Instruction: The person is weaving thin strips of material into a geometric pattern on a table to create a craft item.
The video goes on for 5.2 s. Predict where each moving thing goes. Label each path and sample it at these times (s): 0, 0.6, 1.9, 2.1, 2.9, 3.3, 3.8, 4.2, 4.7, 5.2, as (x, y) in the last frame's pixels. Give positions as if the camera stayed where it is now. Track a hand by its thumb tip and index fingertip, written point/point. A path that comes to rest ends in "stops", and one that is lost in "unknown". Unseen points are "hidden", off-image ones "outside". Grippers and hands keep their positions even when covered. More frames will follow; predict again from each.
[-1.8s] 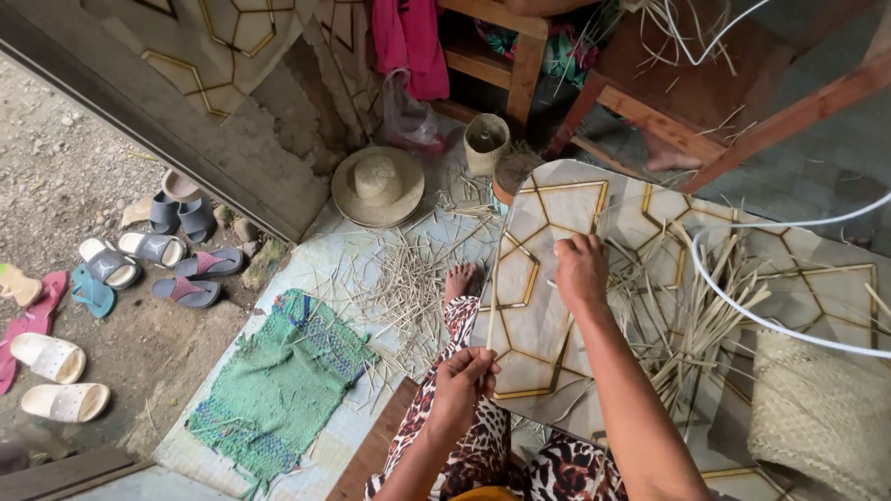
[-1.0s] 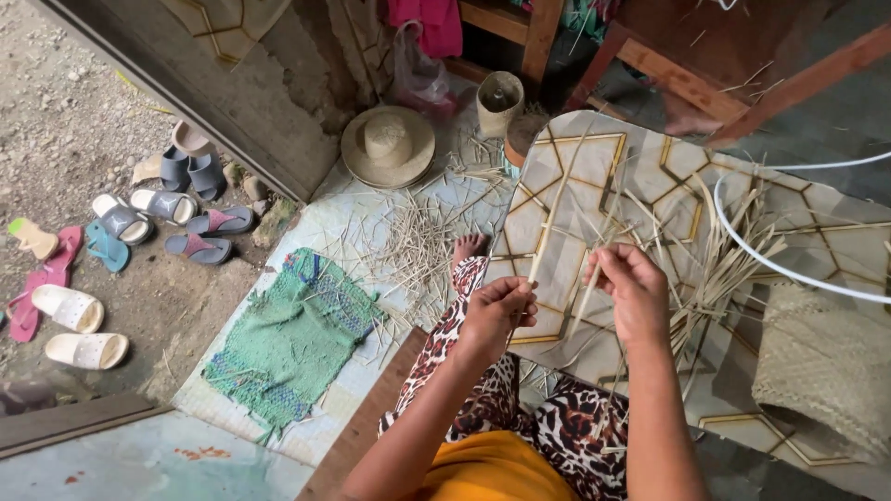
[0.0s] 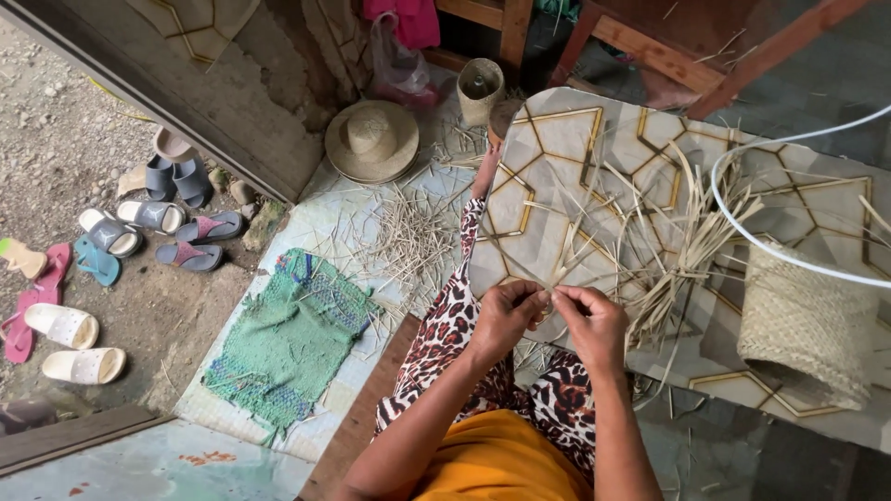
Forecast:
interlaced pale straw strips: (548, 289) (490, 265) (521, 283) (530, 286) (543, 297) (545, 301) (503, 274) (490, 272) stops
thin pale straw strip: (560, 295) (544, 281) hidden hidden hidden hidden hidden hidden hidden hidden
left hand: (548, 293)/(547, 295) (487, 262)/(489, 276) (518, 283)/(519, 294) (528, 286)/(528, 298) (543, 297)/(539, 308) (545, 301)/(543, 316) (497, 272)/(500, 280) (489, 271)/(489, 282) stops
right hand: (550, 297)/(554, 292) (632, 309)/(631, 306) (681, 268)/(678, 257) (647, 267)/(648, 261) (544, 305)/(546, 303) (546, 306)/(548, 304) (619, 308)/(623, 296) (612, 314)/(618, 322) (631, 297)/(632, 301) (562, 257)/(579, 262)

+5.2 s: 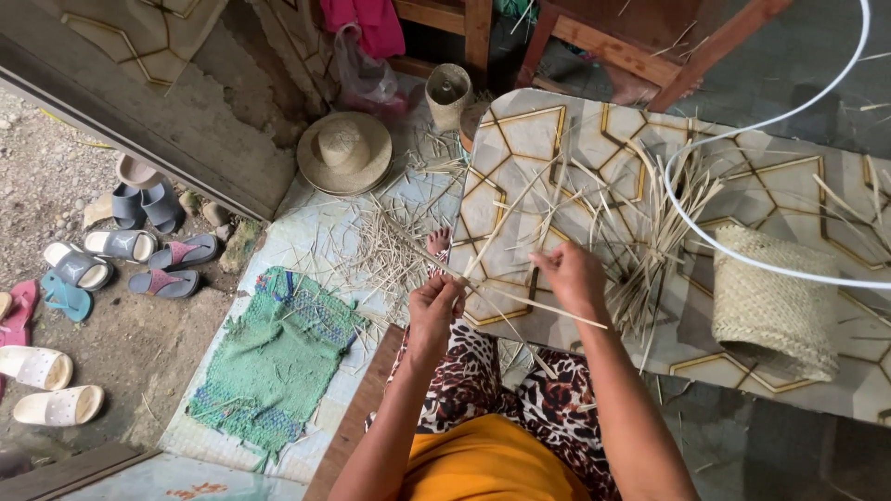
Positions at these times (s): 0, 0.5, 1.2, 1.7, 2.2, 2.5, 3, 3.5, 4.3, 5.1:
interlaced pale straw strips: (464, 280) (457, 278) (465, 280) (473, 284) (473, 285) (483, 288) (523, 303) (531, 309) (526, 317) (523, 327)
thin pale straw strip: (547, 227) (545, 244) (547, 257) (550, 262) (581, 329) (595, 349) (579, 361) (554, 366) (555, 305) (558, 347)
left hand: (462, 280)/(460, 290) (454, 278)/(454, 287) (464, 282)/(463, 289) (468, 288)/(466, 297) (469, 288)/(467, 294) (479, 291)/(479, 298) (524, 306)/(522, 318) (525, 311)/(526, 322) (519, 321)/(522, 327) (523, 332)/(524, 333)
right hand: (531, 258)/(549, 261) (543, 279)/(544, 285) (553, 274)/(559, 274) (550, 262)/(553, 268) (574, 304)/(569, 309) (588, 330)/(585, 329) (565, 323)/(560, 320) (544, 321)/(541, 318) (562, 305)/(554, 298) (550, 306)/(544, 302)

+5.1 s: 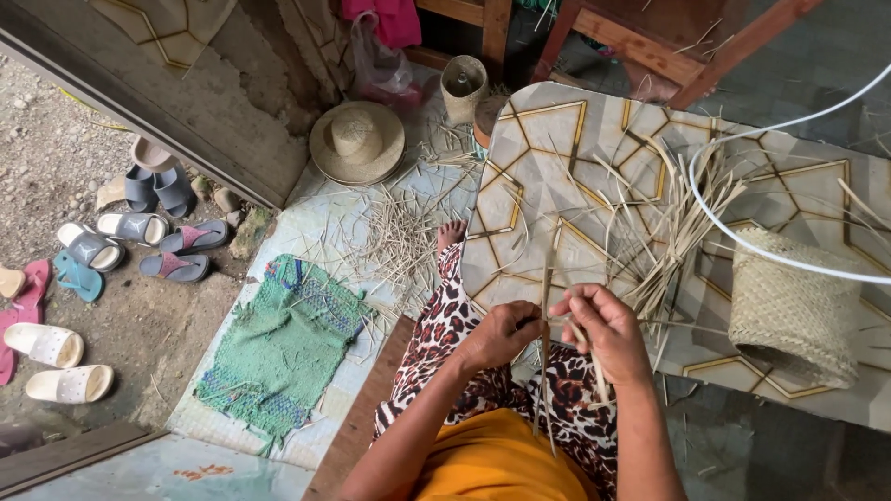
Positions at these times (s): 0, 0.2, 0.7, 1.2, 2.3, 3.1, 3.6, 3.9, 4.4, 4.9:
interlaced pale straw strips: (544, 320) (552, 326) (559, 330) (553, 327) (555, 312) (548, 323) (554, 313) (554, 306) stops
thin pale straw strip: (583, 341) (592, 336) (571, 329) (564, 330) hidden hidden hidden hidden hidden hidden
left hand: (543, 325)/(544, 326) (548, 331)/(549, 332) (555, 343)/(555, 338) (552, 336)/(550, 340) (498, 334)/(495, 315) (540, 327)/(539, 335) (545, 320)/(551, 327) (544, 316)/(553, 321) (547, 320)/(554, 325) (549, 311)/(556, 326)
right hand: (574, 299)/(567, 296) (569, 310)/(566, 312) (571, 329)/(565, 328) (564, 345)/(557, 316) (566, 321)/(567, 332) (550, 328)/(557, 338) (562, 316)/(566, 321) (563, 310)/(567, 317) (564, 310)/(570, 317) (565, 301)/(565, 307)

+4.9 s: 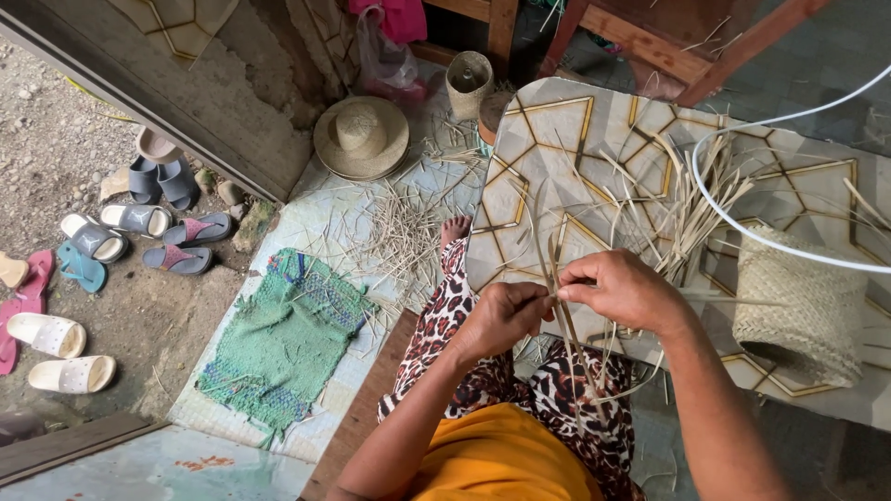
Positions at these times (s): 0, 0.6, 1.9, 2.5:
right hand: (565, 295)/(564, 301) (563, 315)/(561, 305) stops

